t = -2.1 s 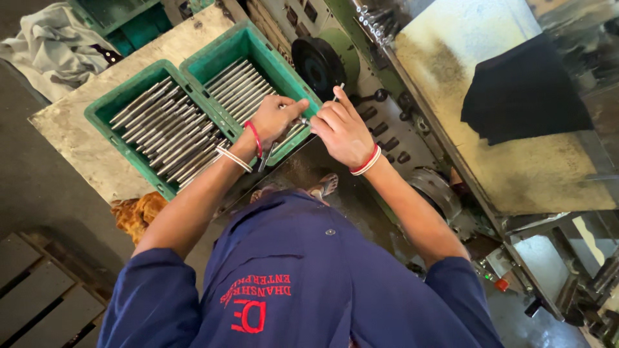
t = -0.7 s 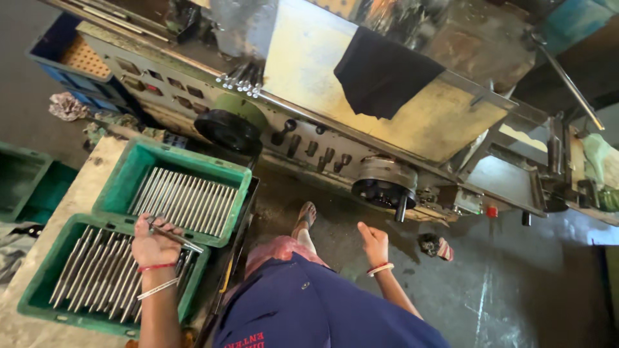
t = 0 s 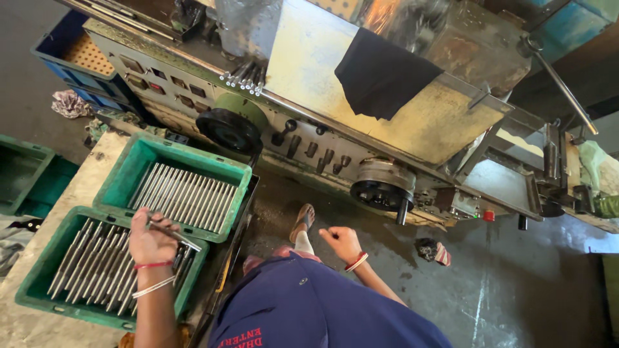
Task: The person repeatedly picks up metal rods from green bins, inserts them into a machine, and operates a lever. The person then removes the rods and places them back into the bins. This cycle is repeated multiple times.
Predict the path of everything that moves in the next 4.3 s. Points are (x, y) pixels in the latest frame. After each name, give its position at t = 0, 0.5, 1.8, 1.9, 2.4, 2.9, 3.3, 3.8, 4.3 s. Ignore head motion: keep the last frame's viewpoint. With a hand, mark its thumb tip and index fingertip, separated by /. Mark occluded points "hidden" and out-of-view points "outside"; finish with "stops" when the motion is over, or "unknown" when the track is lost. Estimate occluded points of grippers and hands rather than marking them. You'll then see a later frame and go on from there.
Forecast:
steel rod: (176, 235) (181, 238) outside outside hidden hidden hidden hidden hidden
long steel machine lever: (566, 91) (566, 91) (562, 113) (560, 113) (556, 109) (556, 102) (554, 102) (552, 99) (554, 88)
left hand: (140, 212)/(144, 210) (145, 215)/(150, 213) outside outside (419, 54)/(419, 53) (419, 80)/(416, 80) (418, 81)/(416, 81) (418, 32)/(417, 37) (387, 30)/(386, 39)
right hand: (321, 231)/(335, 241) (312, 240)/(323, 245) (595, 149)/(599, 154) (592, 146)/(598, 157) (585, 143)/(573, 166) (585, 143)/(572, 162) (585, 144)/(572, 161) (582, 144)/(567, 164) (582, 142)/(564, 163)

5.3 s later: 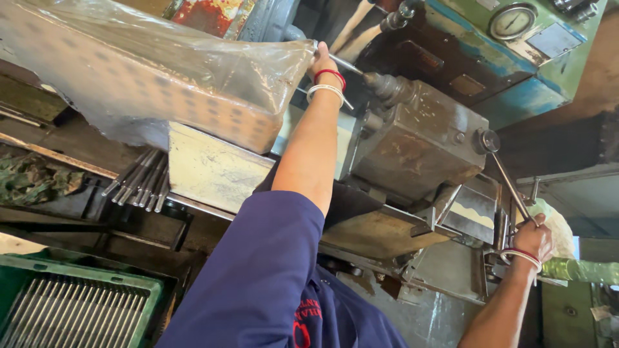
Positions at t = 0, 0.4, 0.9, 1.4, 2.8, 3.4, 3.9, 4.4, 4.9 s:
steel rod: (341, 63) hidden hidden hidden (209, 166) (44, 290) (47, 316) (88, 302) (69, 294)
long steel machine lever: (511, 184) (505, 182) (501, 177) (507, 183) (512, 254) stops
small metal clamp collar: hidden hidden hidden hidden (200, 180) (28, 302) (7, 341) (24, 317) outside
thin metal hex key: hidden hidden hidden hidden (387, 300) (105, 294) (71, 306) hidden hidden
left hand: (320, 40)/(318, 46) (320, 53)/(323, 58) (328, 60)/(327, 67) (314, 49)/(317, 56) (223, 183)/(212, 150) (50, 273)/(62, 287) (15, 310)/(27, 324) (37, 294)/(61, 303) outside
right hand: (544, 212)/(521, 226) (541, 207)/(528, 225) (545, 203)/(527, 218) (541, 207)/(531, 226) (400, 291)/(391, 279) (116, 293)/(120, 302) (74, 293)/(80, 307) (83, 306)/(92, 304) (94, 281)/(80, 282)

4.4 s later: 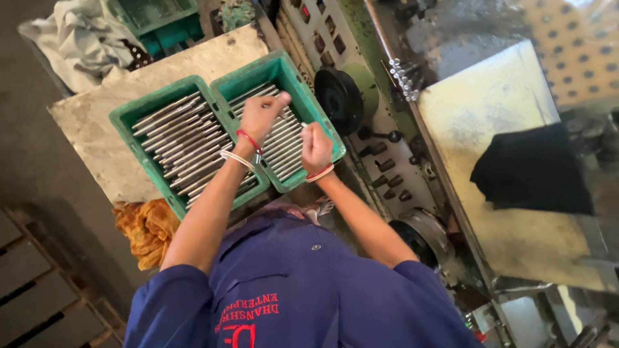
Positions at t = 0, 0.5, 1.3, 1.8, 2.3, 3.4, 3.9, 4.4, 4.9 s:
steel rod: (305, 127) (263, 117) hidden hidden hidden hidden hidden hidden hidden
steel rod: hidden hidden (225, 182) (256, 162) (293, 141) (293, 157) (305, 135) (243, 146) (257, 155)
small metal clamp collar: (269, 102) (202, 107) (178, 135) (231, 146) (280, 125) (306, 142) (311, 130) (237, 120) (259, 128)
thin metal hex key: hidden hidden hidden hidden hidden (346, 127) (320, 154) (345, 206) (363, 243)
left hand: (285, 95)/(280, 115) (193, 104)/(201, 114) (172, 136)/(181, 137) (226, 133)/(234, 136) (279, 112)/(287, 119) (314, 127)/(304, 145) (331, 126)/(322, 139) (235, 105)/(240, 114) (256, 116)/(260, 117)
right hand: (304, 126)/(302, 130) (282, 122)/(278, 115) (245, 176)/(241, 166) (275, 173)/(282, 171) (304, 160)/(313, 161) (314, 160)/(317, 154) (315, 162)/(330, 180) (379, 234)/(381, 254) (357, 233)/(358, 247)

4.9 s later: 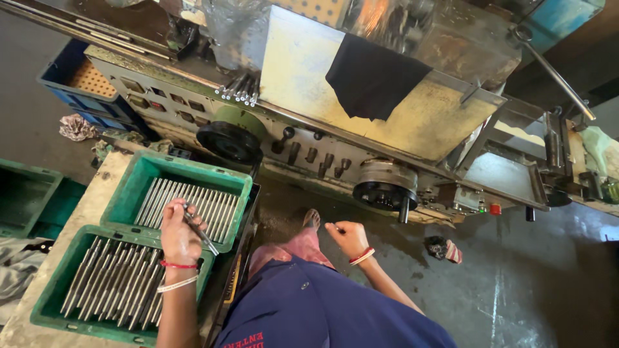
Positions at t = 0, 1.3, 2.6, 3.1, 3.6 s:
steel rod: (200, 233) (186, 255) (187, 239) (206, 184) hidden
small metal clamp collar: (186, 212) (172, 235) (176, 216) (202, 156) hidden
thin metal hex key: (339, 229) (331, 241) hidden hidden hidden
left hand: (175, 204)/(179, 203) (164, 224)/(166, 224) (171, 203)/(172, 201) (207, 147)/(211, 148) (232, 117)/(236, 116)
right hand: (328, 226)/(340, 236) (320, 241)/(332, 247) (327, 324)/(338, 329) (431, 183)/(438, 188) (456, 103)/(472, 111)

